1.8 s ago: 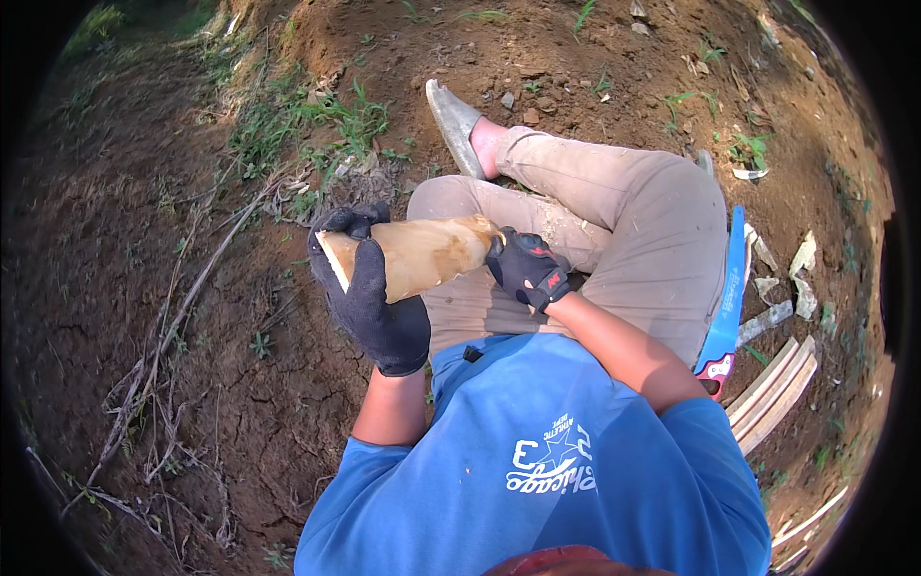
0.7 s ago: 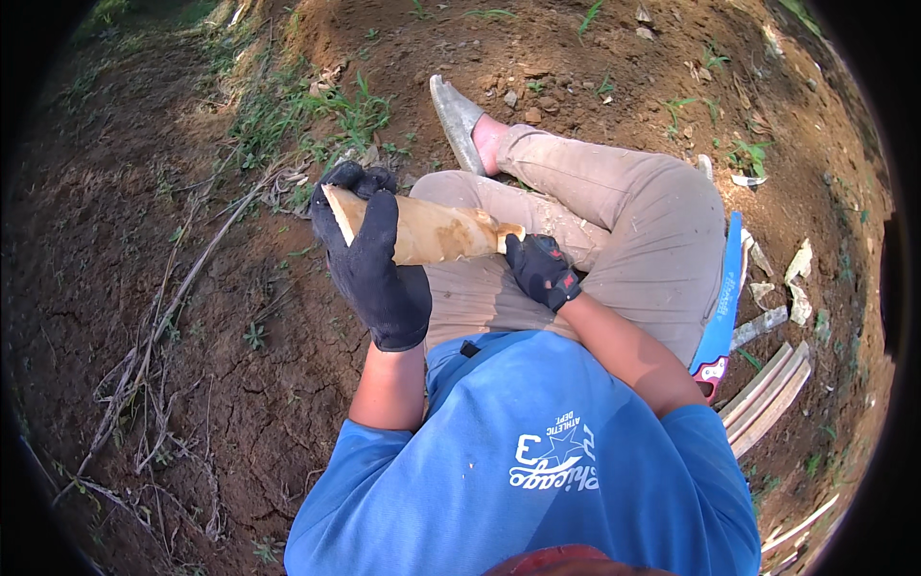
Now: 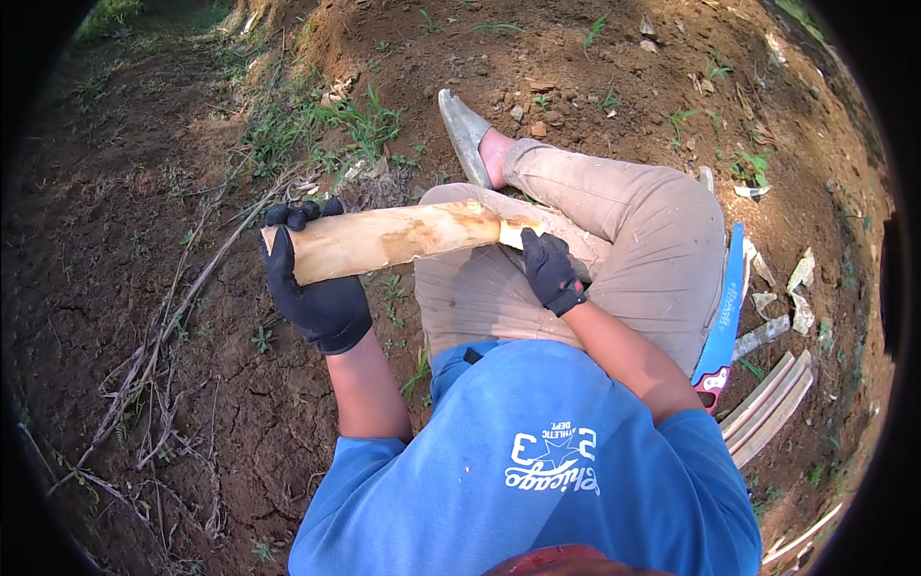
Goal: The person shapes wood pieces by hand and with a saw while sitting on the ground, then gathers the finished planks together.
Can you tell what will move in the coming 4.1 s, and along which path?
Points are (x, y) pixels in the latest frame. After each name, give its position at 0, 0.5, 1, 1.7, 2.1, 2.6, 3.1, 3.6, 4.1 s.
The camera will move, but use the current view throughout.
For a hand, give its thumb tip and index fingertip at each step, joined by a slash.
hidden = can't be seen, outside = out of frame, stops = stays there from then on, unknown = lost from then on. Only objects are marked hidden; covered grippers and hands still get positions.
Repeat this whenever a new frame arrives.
wide pale wood plank with brown stains: (386, 239) (365, 221) (466, 195) (453, 200) (472, 174) (470, 168) (489, 161) (481, 171) (510, 142)
small pale wood offcut: (521, 232) (665, 174) (757, 278) stops
left hand: (275, 241)/(284, 207) (220, 275)/(229, 233) (296, 190)/(319, 135) (297, 193)/(335, 131) (498, 198)/(483, 197) (367, 177)/(409, 182) (481, 153)/(466, 186) (446, 147)/(451, 169) (454, 152)/(452, 146)
right hand: (523, 245)/(526, 230) (696, 190)/(667, 177) (769, 330)/(799, 331) (576, 257)/(593, 196) (547, 262)/(577, 206) (537, 255)/(556, 210) (557, 252)/(578, 203) (549, 254)/(572, 207) (557, 248)/(578, 206)

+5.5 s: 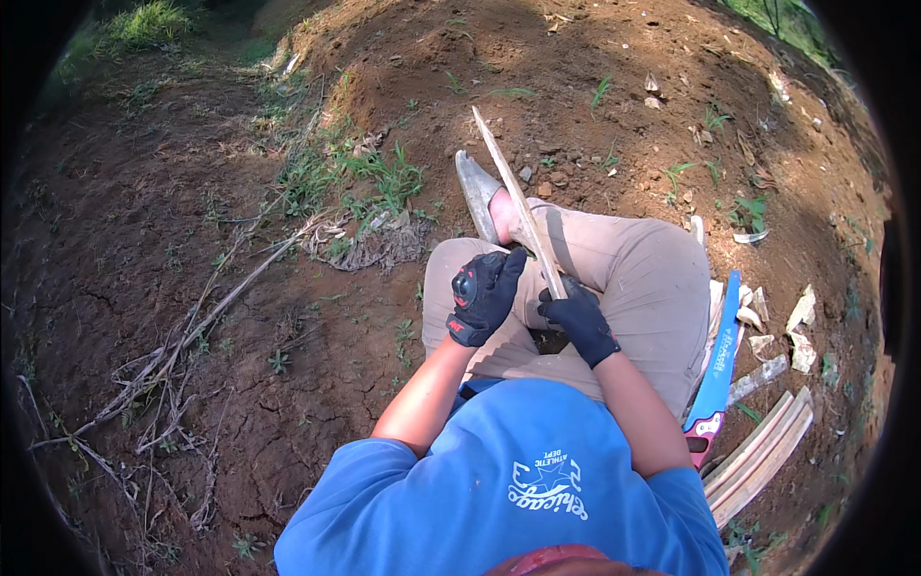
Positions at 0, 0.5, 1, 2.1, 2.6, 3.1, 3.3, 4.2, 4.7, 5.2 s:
wide pale wood plank with brown stains: (521, 202) (486, 209) (463, 233) (435, 279) (444, 271) (442, 271) (443, 275) (444, 272) (445, 262) (478, 223)
left hand: (523, 257)/(511, 274) (426, 181)/(418, 183) (376, 188)/(389, 222) (360, 232)/(367, 227) (360, 201)/(365, 203) (324, 188)/(337, 190) (346, 223)/(354, 217) (362, 224)/(366, 216) (517, 293)/(520, 281) (337, 235)/(302, 234)
right hand: (542, 304)/(548, 288) (542, 299)/(563, 253) (537, 311)/(550, 258) (535, 315)/(544, 265) (536, 311)/(547, 263) (538, 314)/(546, 262) (538, 314)/(546, 262) (537, 312)/(549, 263) (534, 310)/(544, 262) (538, 301)/(564, 254)

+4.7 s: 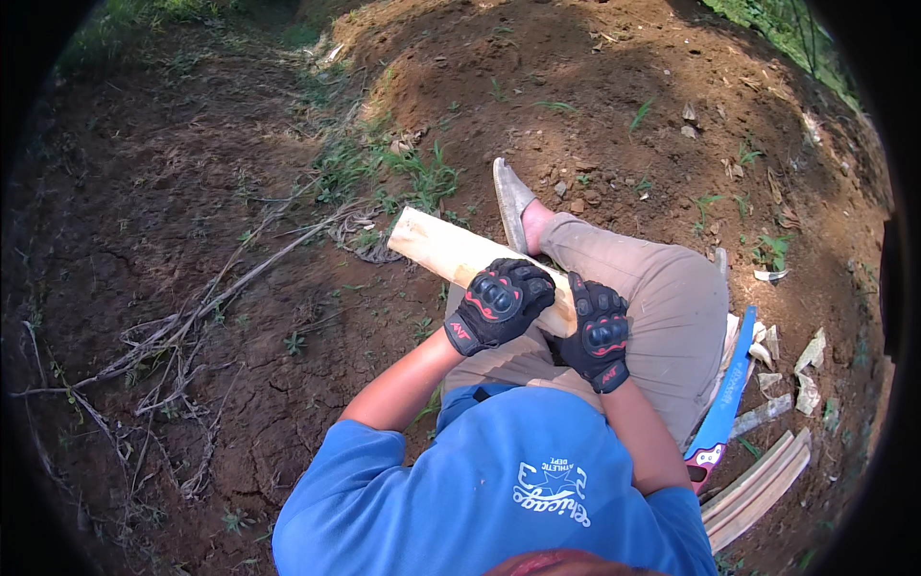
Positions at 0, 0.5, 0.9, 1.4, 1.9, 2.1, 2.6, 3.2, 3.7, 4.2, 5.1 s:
wide pale wood plank with brown stains: (478, 265) (513, 231) (544, 239) (528, 244) (551, 251) (550, 265) (557, 270) (509, 246) (520, 265) (525, 265) (514, 263)
left hand: (544, 303)/(548, 292) (374, 226)/(338, 221) (532, 224)/(568, 228) (522, 229)/(535, 234) (555, 270)/(552, 271) (550, 285)/(554, 285) (557, 276)/(561, 290) (501, 227)/(517, 242) (509, 238)/(525, 252) (519, 245)/(526, 260) (508, 241)/(510, 254)
right hand: (558, 322)/(573, 276) (562, 314)/(592, 271) (569, 318)/(548, 317) (586, 301)/(585, 297) (571, 264)/(576, 266) (566, 294)/(572, 290) (682, 233)/(700, 216) (540, 328)/(551, 329) (568, 328)/(566, 308) (556, 310)/(566, 323) (548, 328)/(557, 328)

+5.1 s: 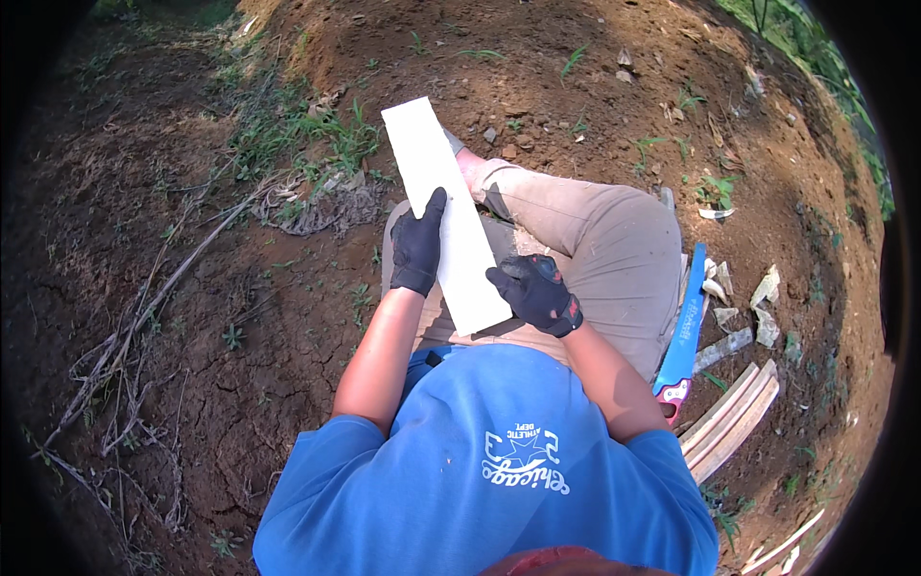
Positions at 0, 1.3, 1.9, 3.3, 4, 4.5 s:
wide pale wood plank with brown stains: (448, 216) (445, 218) (447, 219) (473, 164) (461, 170) (438, 193)
left hand: (439, 193)/(441, 207) (438, 196)/(442, 207) (433, 193)/(442, 204) (488, 258)/(479, 220) (461, 236)/(461, 213) (436, 208)/(441, 199)
right hand: (493, 281)/(501, 279) (507, 253)/(506, 262) (493, 276)/(493, 278) (498, 262)/(499, 247) (491, 267)/(495, 241) (476, 298)/(478, 257)

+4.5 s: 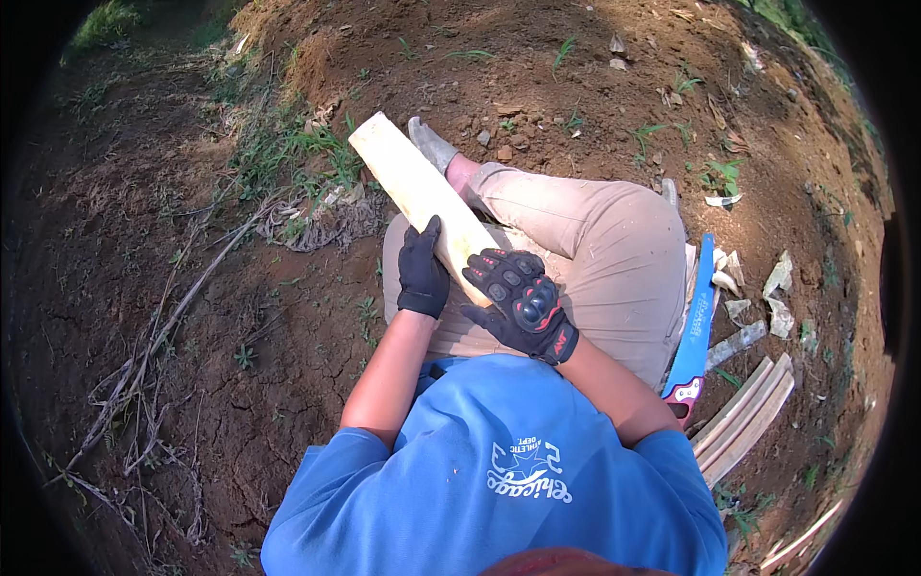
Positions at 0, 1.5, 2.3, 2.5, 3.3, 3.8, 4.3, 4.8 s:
wide pale wood plank with brown stains: (427, 206) (491, 224) (476, 216) (486, 205) (457, 226) stops
left hand: (428, 221)/(433, 211) (460, 233)/(460, 241) (445, 244)/(438, 248) (448, 234)/(445, 242) (455, 213)/(449, 227) stops
right hand: (471, 311)/(469, 270) (543, 206)/(557, 171) (349, 435)/(315, 418) (362, 420)/(323, 394) (753, 433)/(780, 442) (727, 421)/(762, 433) (740, 406)/(776, 416) (737, 413)/(759, 412)

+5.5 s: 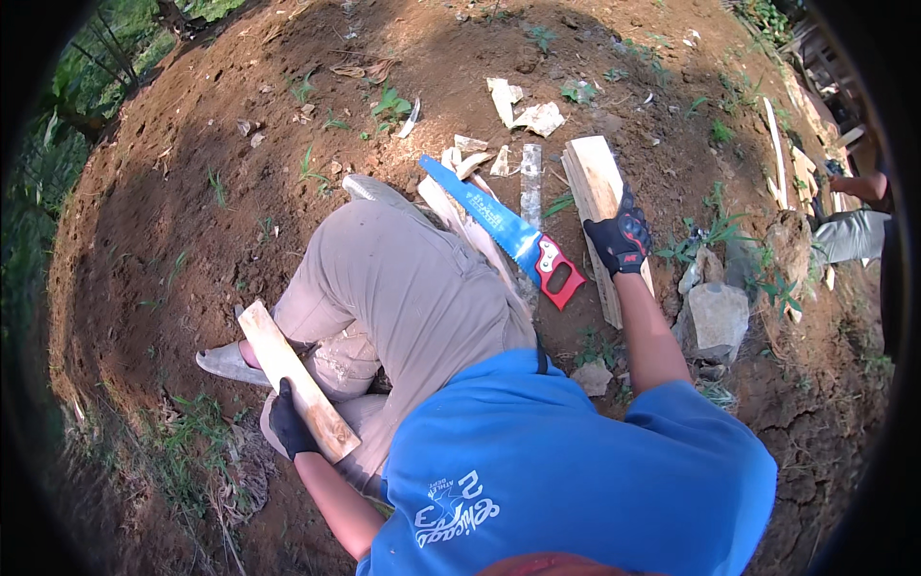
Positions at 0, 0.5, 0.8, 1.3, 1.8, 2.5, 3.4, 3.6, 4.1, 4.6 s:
bunch of narrow wood planks: (609, 226) (614, 212) (600, 201) (594, 188) (598, 191) (599, 192) (596, 191) stops
left hand: (280, 380)/(293, 389) (279, 387)/(287, 393) (276, 394)/(285, 397) (273, 397)/(283, 399) (272, 398)/(284, 398) (272, 395)/(284, 396) (273, 398)/(280, 396) (276, 402)/(279, 397) (275, 393)/(284, 396) (277, 394)/(284, 400)

